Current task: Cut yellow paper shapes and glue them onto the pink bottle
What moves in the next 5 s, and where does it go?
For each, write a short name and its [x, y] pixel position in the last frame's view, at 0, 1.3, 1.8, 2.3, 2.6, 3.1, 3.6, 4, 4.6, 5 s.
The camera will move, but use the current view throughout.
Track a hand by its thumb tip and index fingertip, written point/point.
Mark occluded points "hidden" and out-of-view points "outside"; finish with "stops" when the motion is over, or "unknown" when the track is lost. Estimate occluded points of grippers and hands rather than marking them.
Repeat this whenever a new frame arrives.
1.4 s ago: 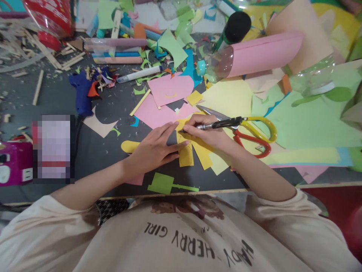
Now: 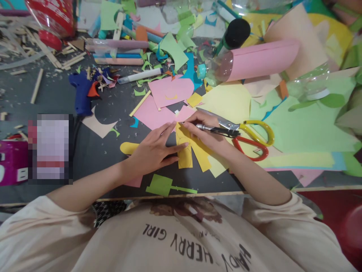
black pen: [212, 129] [275, 209] [265, 189] [254, 166] [224, 129] [224, 129] [220, 131] stops
right hand: [182, 124]/[186, 129] [201, 185]/[178, 175] unknown

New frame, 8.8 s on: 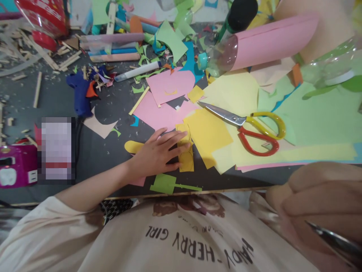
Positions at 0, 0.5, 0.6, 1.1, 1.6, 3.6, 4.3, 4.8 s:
black pen: hidden [237, 164] [209, 143] [226, 137] [227, 139] [186, 138] stops
yellow paper strip with bow drawing: [185, 147] [185, 147] [185, 147] [182, 139] [178, 145] [153, 112] [148, 124] [150, 123]
red and yellow scissors: [244, 124] [244, 124] [244, 124] [244, 124] [244, 124] [242, 122] [227, 156] [218, 159]
left hand: [181, 160]/[188, 146] [180, 161]/[188, 147] [179, 159]/[186, 146] [177, 151]/[170, 117] [179, 146]/[161, 151] [165, 113]/[165, 124] [169, 123]/[170, 140] [169, 124]/[170, 140]

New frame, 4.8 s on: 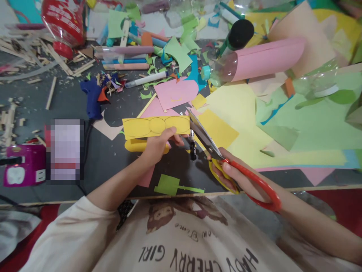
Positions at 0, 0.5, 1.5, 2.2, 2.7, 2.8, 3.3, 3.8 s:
yellow paper strip with bow drawing: [157, 126] [158, 127] [155, 115] [154, 106] [157, 109] [158, 109] [164, 112] [165, 112]
red and yellow scissors: [222, 160] [219, 159] [217, 158] [213, 161] stops
left hand: [175, 128]/[175, 143] [175, 128]/[177, 143] [174, 122]/[175, 135] [169, 112]/[172, 127] [175, 120]/[174, 135] [175, 120]/[174, 135] [182, 123]/[178, 139] [182, 124]/[173, 140]
right hand: [218, 163]/[217, 171] [215, 163]/[219, 174] [212, 164]/[213, 170] [212, 169]/[210, 172] [215, 169]/[213, 178] [216, 168]/[213, 177] [216, 165]/[212, 176] [214, 168]/[207, 172]

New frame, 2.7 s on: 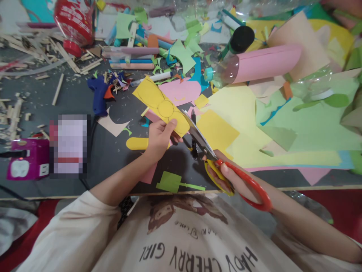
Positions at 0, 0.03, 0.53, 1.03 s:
yellow paper strip with bow drawing: [162, 107] [163, 107] [168, 109] [169, 110]
left hand: [179, 118]/[177, 133] [179, 117]/[178, 133] [185, 121]/[181, 136] [186, 121]/[176, 137]
right hand: [217, 164]/[214, 175] [218, 164]/[214, 174] [219, 161]/[213, 172] [217, 163]/[209, 170]

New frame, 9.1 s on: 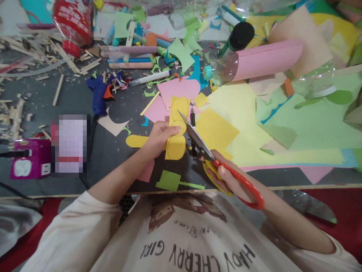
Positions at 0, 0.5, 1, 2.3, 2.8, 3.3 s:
yellow paper strip with bow drawing: [178, 128] [177, 129] [183, 134] [186, 137] [185, 144] [185, 145]
left hand: [185, 130]/[176, 139] [183, 121]/[175, 133] [187, 126]/[181, 137] [186, 124]/[182, 135] [189, 131]/[180, 140] [189, 131]/[181, 142]
right hand: [214, 168]/[209, 175] [216, 167]/[216, 178] [218, 158]/[204, 174] [214, 168]/[209, 178] unknown

